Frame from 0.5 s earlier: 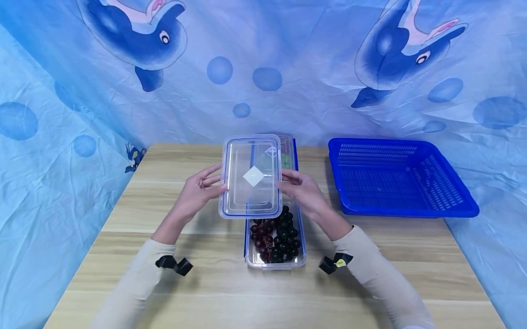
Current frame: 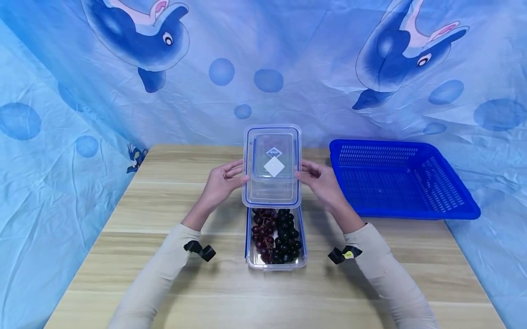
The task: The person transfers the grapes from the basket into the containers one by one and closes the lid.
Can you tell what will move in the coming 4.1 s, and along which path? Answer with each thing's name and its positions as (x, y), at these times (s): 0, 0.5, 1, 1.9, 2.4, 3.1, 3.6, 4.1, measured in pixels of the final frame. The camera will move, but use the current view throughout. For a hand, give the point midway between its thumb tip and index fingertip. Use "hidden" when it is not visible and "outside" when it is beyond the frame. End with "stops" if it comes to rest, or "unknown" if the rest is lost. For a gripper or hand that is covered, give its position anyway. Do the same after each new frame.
clear plastic lid with diamond label: (273, 166) (275, 160) (280, 164) (276, 190) (278, 196) (277, 221) (276, 224) (276, 226)
left hand: (242, 169) (245, 165) (243, 170) (244, 181) (247, 191) (246, 217) stops
right hand: (292, 167) (295, 163) (296, 168) (300, 182) (299, 191) (296, 216) (294, 219) (293, 220)

